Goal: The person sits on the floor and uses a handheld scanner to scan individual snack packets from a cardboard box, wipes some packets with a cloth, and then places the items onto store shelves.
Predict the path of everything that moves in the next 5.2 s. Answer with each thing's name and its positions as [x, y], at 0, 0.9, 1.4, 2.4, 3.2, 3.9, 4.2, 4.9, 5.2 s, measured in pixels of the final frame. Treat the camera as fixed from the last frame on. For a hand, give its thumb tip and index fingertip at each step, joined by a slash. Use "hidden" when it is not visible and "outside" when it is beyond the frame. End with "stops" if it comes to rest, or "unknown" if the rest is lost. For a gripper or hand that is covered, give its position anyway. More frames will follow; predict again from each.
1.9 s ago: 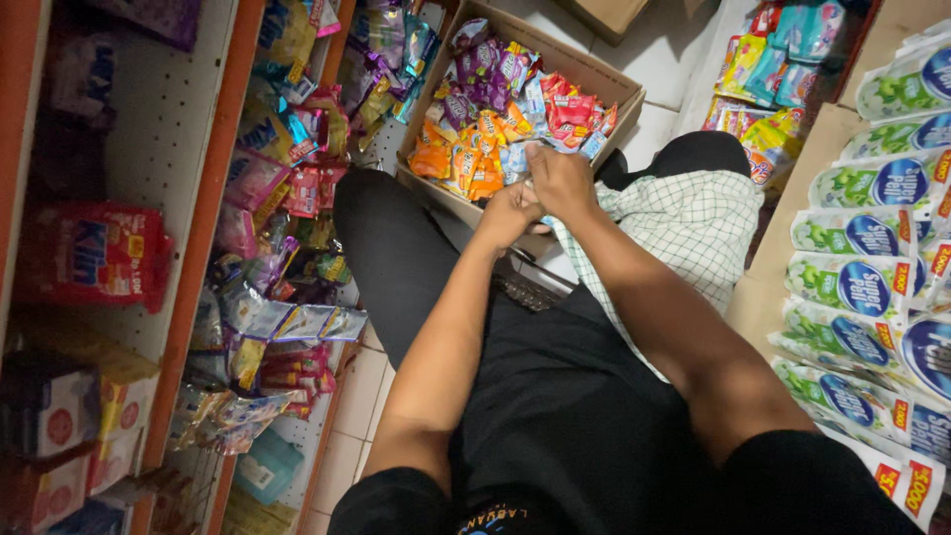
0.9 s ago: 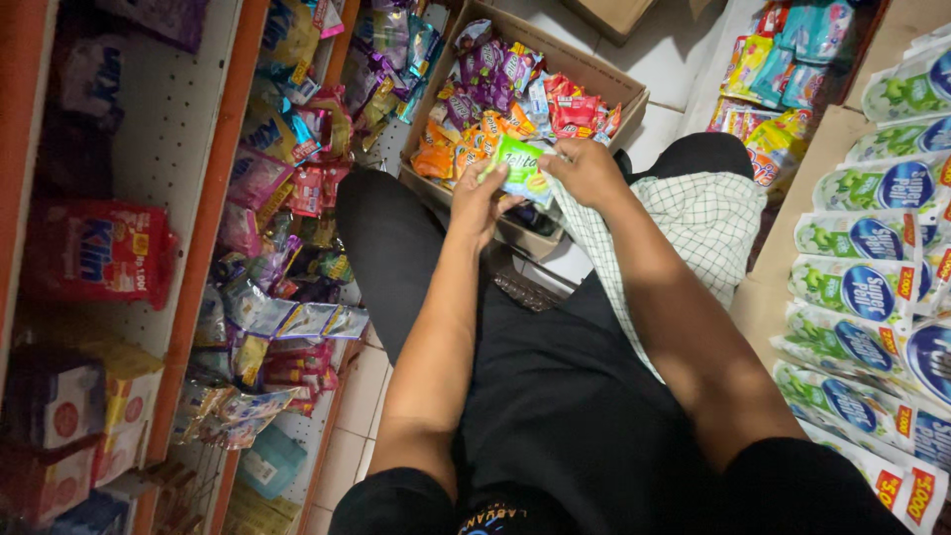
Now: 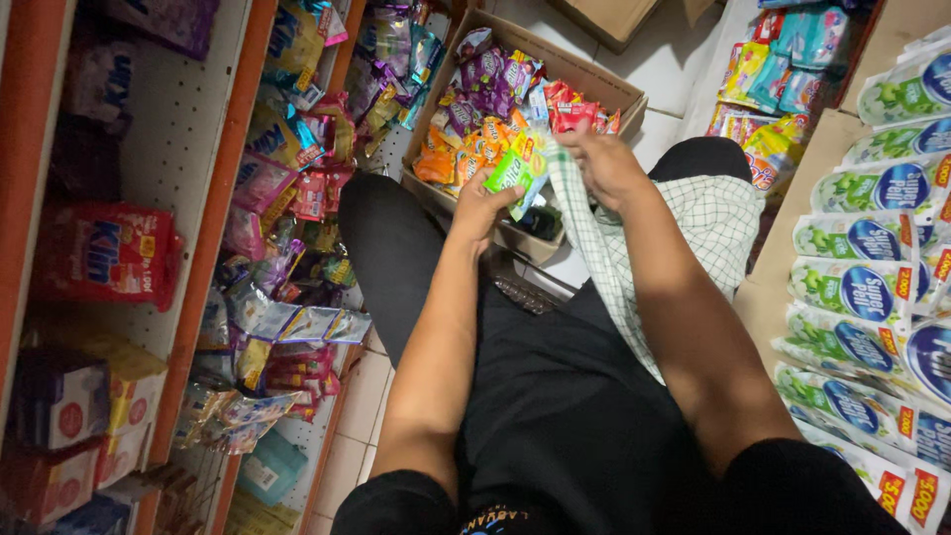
green packet: [519, 172] [524, 181] [525, 180] [484, 166] [481, 168] [495, 177] [491, 165] [479, 163] [482, 165]
white checked cloth: [681, 241] [684, 230] [678, 222] [664, 238] [667, 238] [665, 233] stops
left hand: [522, 193]/[511, 169] [530, 187]/[529, 179] [526, 182]/[531, 177] [469, 156]/[490, 157] [468, 160]/[486, 152] [471, 164]/[493, 156] [475, 165]/[494, 160] [459, 163]/[479, 154] [469, 158]/[486, 151]
right hand: [582, 127]/[553, 147] [540, 144]/[542, 151] [533, 141]/[528, 161] [485, 211]/[484, 168] [477, 203]/[484, 155] [500, 167]/[511, 132] [493, 180]/[501, 138] [479, 191]/[492, 138] [483, 185]/[499, 139]

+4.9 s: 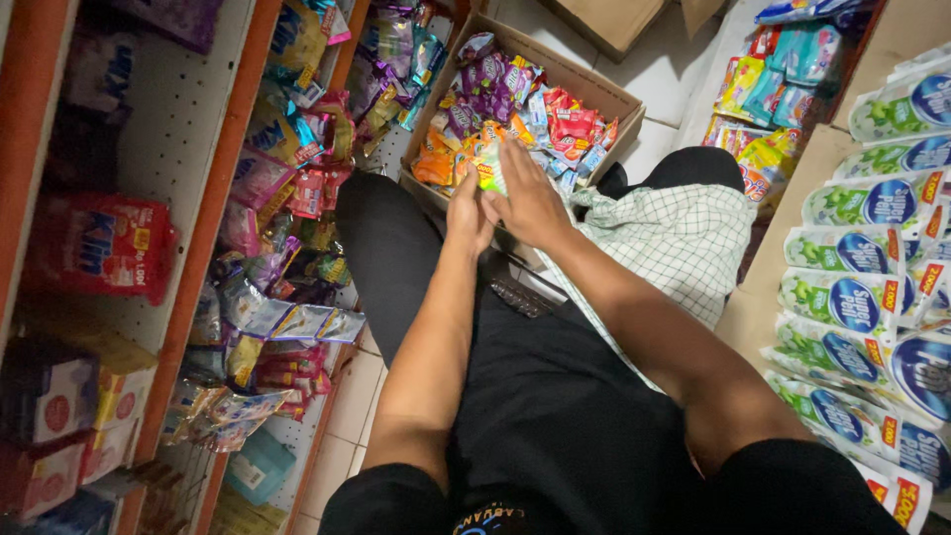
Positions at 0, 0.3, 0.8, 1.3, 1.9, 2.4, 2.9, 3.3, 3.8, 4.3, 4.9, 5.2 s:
green packet: [490, 168] [493, 170] [475, 160] [485, 174] [477, 154] [499, 186] [489, 181] [479, 177] [473, 172] [482, 174] [501, 172] [506, 169]
left hand: [470, 166]/[490, 159] [481, 162]/[498, 157] [457, 167]/[480, 161] [458, 164]/[479, 158] [441, 155]/[488, 141] [487, 161]/[516, 157] [477, 162]/[503, 156] [448, 160]/[485, 153] [435, 160]/[476, 147] [459, 160]/[484, 148] [485, 167]/[485, 142] [486, 167]/[488, 149]
right hand: [489, 195]/[506, 144] [493, 190]/[513, 146] [475, 228]/[482, 174] [498, 192]/[506, 174] [462, 236]/[472, 179] [500, 178]/[512, 140] [485, 193]/[500, 148] [483, 207]/[499, 162] [474, 214]/[491, 160] [488, 192]/[507, 145] [495, 200]/[510, 149] [529, 165]/[529, 161]

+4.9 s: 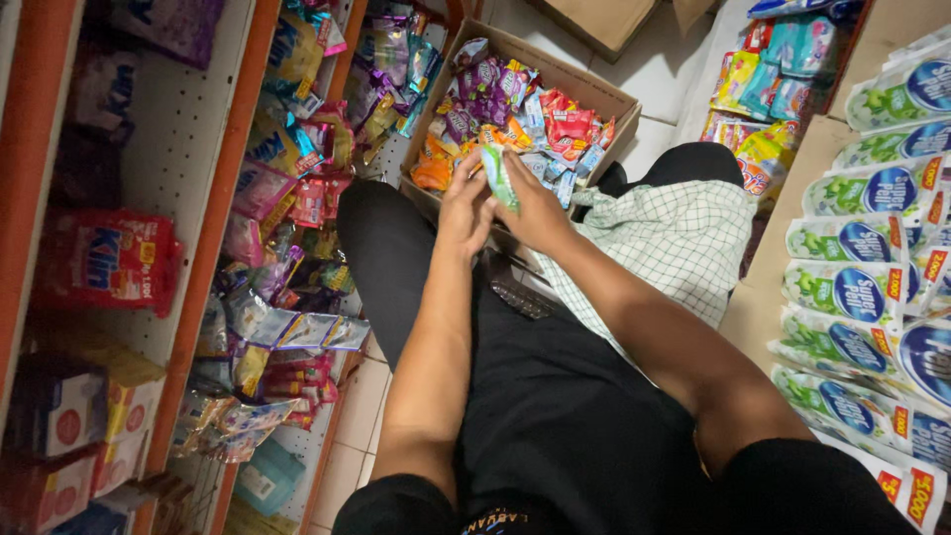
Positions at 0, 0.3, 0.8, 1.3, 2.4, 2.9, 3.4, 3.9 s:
green packet: [499, 177] [504, 174] [490, 171] [508, 193] [534, 193] [491, 194] [483, 193] [475, 197]
white checked cloth: [664, 247] [671, 248] [661, 250] [659, 250] [666, 254] [667, 257] [665, 280] [657, 304]
black handheld barcode scanner: hidden [522, 230] [522, 230] [522, 230] [522, 230] [522, 230] [522, 230] [512, 211]
left hand: [483, 173]/[482, 150] [484, 174]/[485, 156] [471, 178]/[479, 173] [507, 189]/[512, 190] [499, 190]/[505, 189] [483, 167]/[492, 161] [457, 176]/[476, 168] [454, 180]/[471, 173]
right hand: [494, 204]/[506, 154] [526, 169]/[526, 164] [513, 185]/[511, 153] [513, 169]/[516, 172] [582, 128]/[568, 172] [513, 178]/[515, 198] [502, 277]/[511, 276] [490, 208]/[492, 209]

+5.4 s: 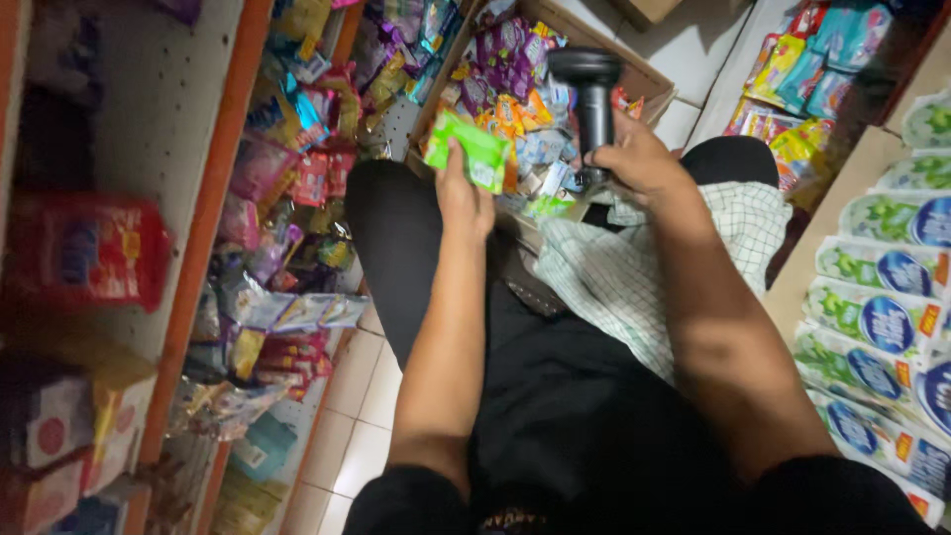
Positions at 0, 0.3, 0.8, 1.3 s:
black handheld barcode scanner: [590, 98] [526, 177] [520, 179] [546, 209]
left hand: [451, 142]/[456, 126] [455, 149]/[468, 135] [441, 158]/[451, 148] [467, 158]/[465, 145]
right hand: [588, 156]/[581, 119] [549, 220]/[543, 175] [543, 221]/[542, 183] [558, 218]/[565, 209]

